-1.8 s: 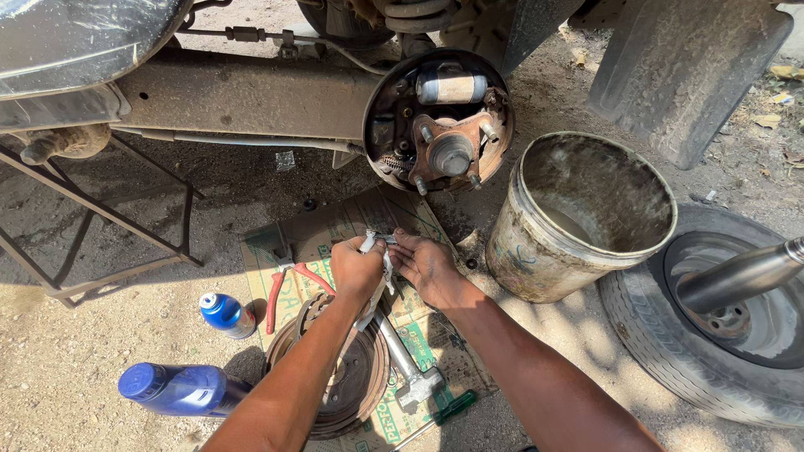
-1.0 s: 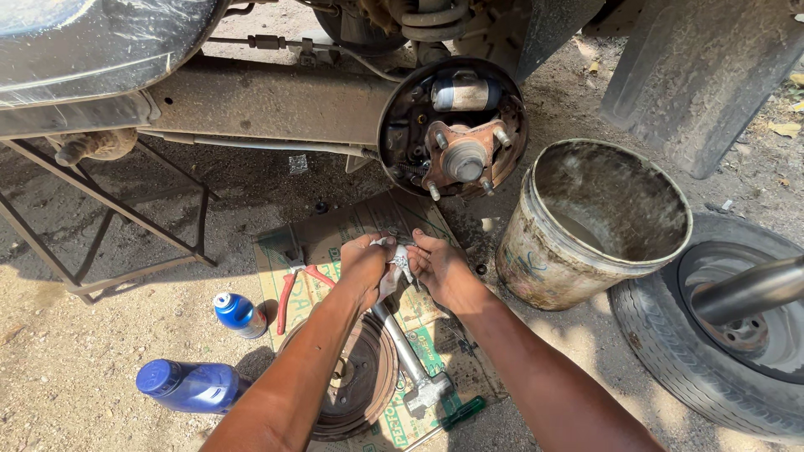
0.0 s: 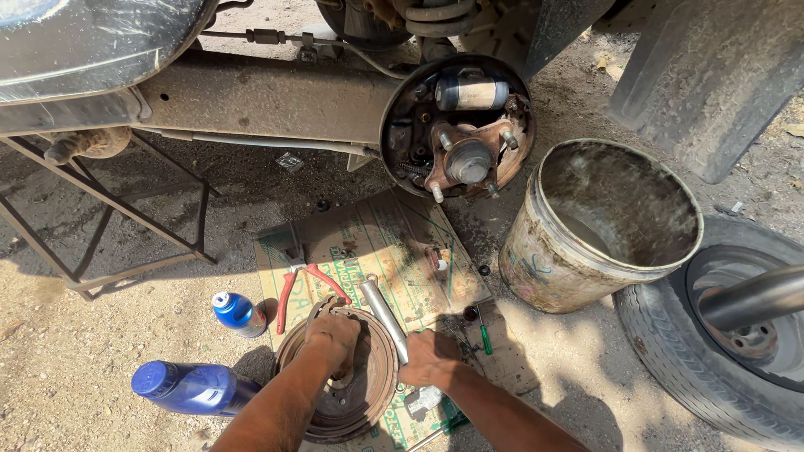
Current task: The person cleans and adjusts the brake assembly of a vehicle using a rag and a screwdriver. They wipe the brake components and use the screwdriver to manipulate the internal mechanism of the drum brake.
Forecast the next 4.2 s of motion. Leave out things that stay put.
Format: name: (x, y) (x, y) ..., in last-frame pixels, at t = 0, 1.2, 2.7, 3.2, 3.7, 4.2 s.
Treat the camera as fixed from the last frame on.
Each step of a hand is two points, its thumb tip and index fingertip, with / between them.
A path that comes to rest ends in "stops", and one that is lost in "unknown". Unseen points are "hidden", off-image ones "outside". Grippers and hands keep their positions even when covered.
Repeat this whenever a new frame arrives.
white rag: hidden hidden (413, 293) (426, 257) (401, 292) (400, 256)
metal brake adjuster strut: hidden hidden hidden (441, 277) (406, 262) hidden
metal-handled hammer: (400, 344) (429, 305) (447, 337) stops
left hand: (343, 371)/(344, 339) (368, 301)/(341, 296) (403, 277)/(409, 280) (404, 233)/(411, 239) (395, 235)/(401, 245) (390, 256)/(404, 253)
right hand: (415, 375)/(423, 367) (395, 322)/(399, 315) (403, 307)/(419, 297) (443, 225)/(422, 240) (394, 275)/(412, 287) (390, 270)/(394, 262)

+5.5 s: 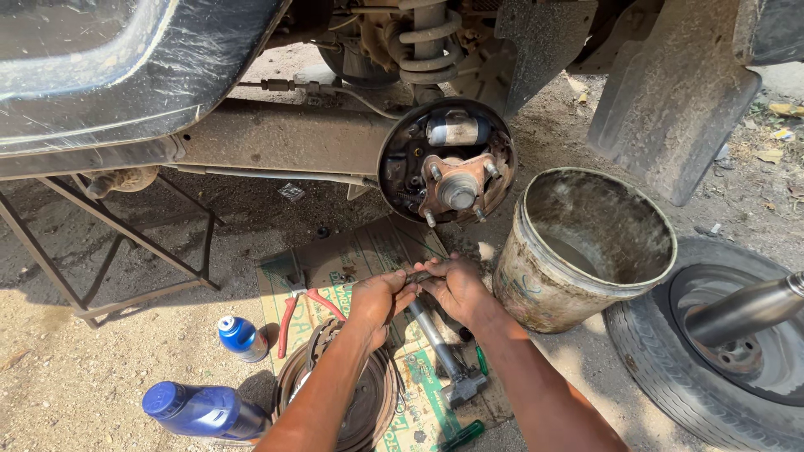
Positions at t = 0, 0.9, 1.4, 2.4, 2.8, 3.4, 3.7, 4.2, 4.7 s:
metal brake adjuster strut: (416, 276) (406, 272) (403, 276) (400, 277) (401, 274) (396, 277) (404, 273) (377, 226) (395, 159)
left hand: (400, 274)/(408, 277) (399, 278)/(391, 266) (392, 279)/(383, 275) (389, 279)/(380, 262) (389, 281)/(378, 257) (386, 278)/(382, 272) (402, 284)/(397, 267) (346, 216)/(353, 222) (353, 160)/(362, 180)
right hand: (433, 265)/(444, 254) (431, 261)/(433, 262) (421, 269)/(432, 265) (416, 270)/(416, 271) (416, 268)/(418, 267) (410, 272)/(420, 270) (425, 264)/(421, 267) (496, 283)/(490, 291) (515, 196)/(524, 176)

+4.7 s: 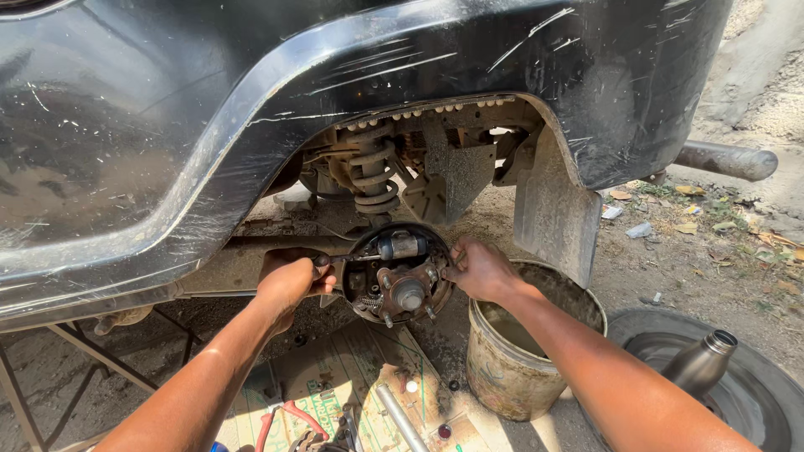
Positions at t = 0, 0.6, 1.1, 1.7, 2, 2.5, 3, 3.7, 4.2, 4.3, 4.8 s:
metal brake adjuster strut: (354, 259) (391, 263) (403, 265) stops
left hand: (321, 263)/(330, 278) (372, 263)/(372, 272) (372, 268)/(376, 276) (372, 271)/(381, 270) (377, 265)/(377, 269) (376, 272)/(379, 274) (378, 265)/(378, 276) (380, 267)/(381, 270) stops

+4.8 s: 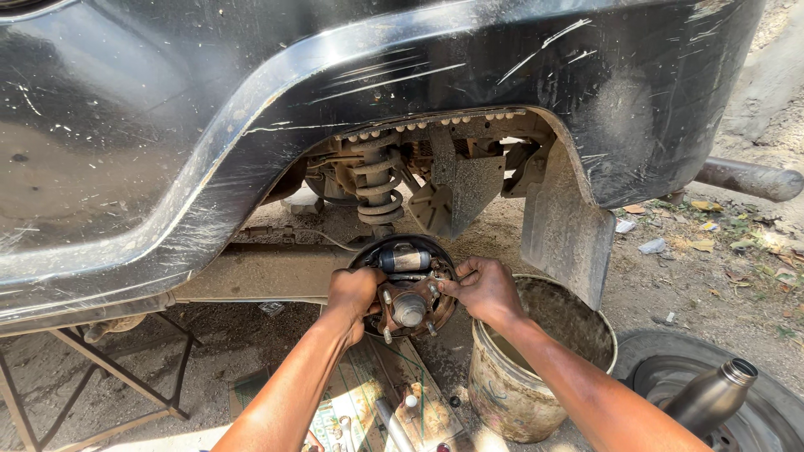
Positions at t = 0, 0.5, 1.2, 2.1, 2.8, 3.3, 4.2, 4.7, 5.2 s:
left hand: (380, 275)/(385, 283) (385, 284)/(399, 283) (378, 275)/(387, 281) (386, 287)/(393, 284) (387, 281)/(397, 292) (387, 284)/(394, 289) (321, 417)/(320, 403) (319, 434)/(324, 420) (320, 418)/(324, 406)
right hand: (444, 286)/(458, 275) (449, 284)/(459, 279) (451, 284)/(457, 277) (460, 288)/(461, 276) (462, 284)/(455, 280) (453, 290)/(458, 279) (403, 402)/(396, 399) (418, 428)/(423, 431) (447, 414)/(439, 407)

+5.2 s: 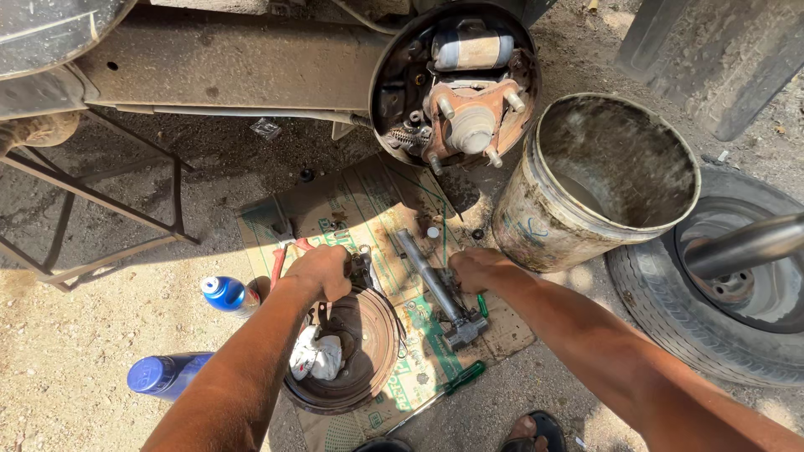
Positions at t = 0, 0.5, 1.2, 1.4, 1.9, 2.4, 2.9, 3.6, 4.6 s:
thin wire brake spring: hidden hidden (417, 229) (417, 203) (459, 100) (480, 112) (522, 94) (475, 99) (472, 113)
left hand: (337, 284)/(339, 272) (347, 290)/(347, 274) (395, 233)/(402, 245) (379, 201)/(370, 206) (411, 110)/(417, 91) (441, 121)/(435, 109) (530, 69)/(502, 78) (417, 92)/(434, 88) (435, 107)/(421, 91)
right hand: (473, 283)/(463, 276) (467, 306)/(462, 297) (433, 225)/(432, 230) (491, 213)/(484, 226) (573, 130)/(557, 123) (554, 121)/(559, 101) (499, 15)/(486, 23) (521, 69)/(529, 59) (533, 137)/(544, 95)

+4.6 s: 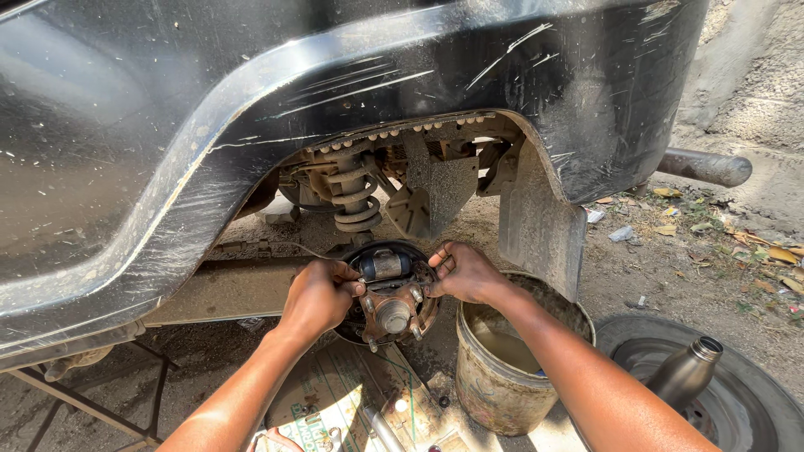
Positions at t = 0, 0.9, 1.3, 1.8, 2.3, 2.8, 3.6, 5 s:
thin wire brake spring: (387, 285) (398, 278) (402, 282) (399, 280) (399, 280) (405, 280) (387, 281) hidden
left hand: (358, 287)/(350, 277) (362, 287)/(374, 271) (365, 291)/(374, 274) (369, 295)/(374, 276) (368, 297)/(376, 271) (378, 284)/(378, 260) (384, 288)/(374, 282) outside/(283, 444)
right hand: (431, 295)/(436, 265) (428, 300)/(436, 264) (421, 292)/(433, 267) (426, 288)/(433, 267) (426, 285)/(432, 267) (426, 282)/(434, 267) (403, 293)/(404, 282) (392, 283)/(390, 271)

